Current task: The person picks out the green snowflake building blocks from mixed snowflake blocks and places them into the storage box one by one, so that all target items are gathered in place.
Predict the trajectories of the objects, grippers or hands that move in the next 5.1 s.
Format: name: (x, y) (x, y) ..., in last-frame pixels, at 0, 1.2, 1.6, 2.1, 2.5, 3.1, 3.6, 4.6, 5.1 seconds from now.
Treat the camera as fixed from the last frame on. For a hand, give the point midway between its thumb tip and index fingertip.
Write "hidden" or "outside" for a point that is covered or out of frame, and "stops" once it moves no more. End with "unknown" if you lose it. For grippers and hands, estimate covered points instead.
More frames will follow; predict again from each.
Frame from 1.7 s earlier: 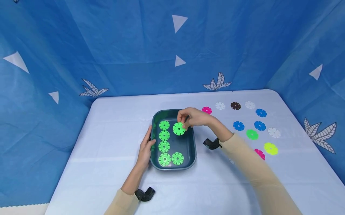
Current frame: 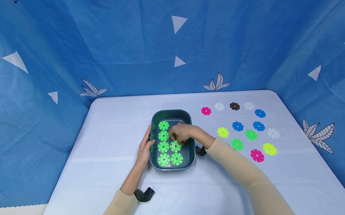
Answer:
green snowflake block: (237, 145) (237, 145) (237, 145) (237, 145) (237, 145) (238, 143) (238, 143) (185, 122) (174, 126)
right hand: (176, 144) (212, 127) (238, 133) (241, 142) (238, 145) (240, 145) (241, 141) (188, 120) (175, 124)

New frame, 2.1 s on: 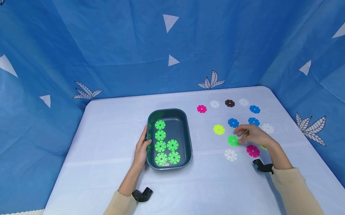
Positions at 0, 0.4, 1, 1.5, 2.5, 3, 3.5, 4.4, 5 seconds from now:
green snowflake block: (233, 140) (233, 140) (234, 140) (234, 140) (181, 121) (170, 125) (172, 130) (171, 133) (171, 134)
right hand: (236, 138) (234, 142) (235, 141) (237, 138) (183, 118) (171, 123) (173, 127) (173, 130) (171, 129)

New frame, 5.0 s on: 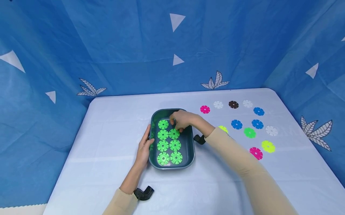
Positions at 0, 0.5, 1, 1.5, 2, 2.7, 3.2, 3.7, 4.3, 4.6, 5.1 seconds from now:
green snowflake block: (250, 133) (250, 133) (250, 133) (250, 133) (250, 133) (251, 132) (237, 121) (197, 113) (174, 119) (173, 122) (173, 123)
right hand: (174, 128) (209, 127) (248, 124) (253, 131) (252, 133) (256, 131) (242, 120) (201, 110) (175, 115) (175, 118) (177, 119)

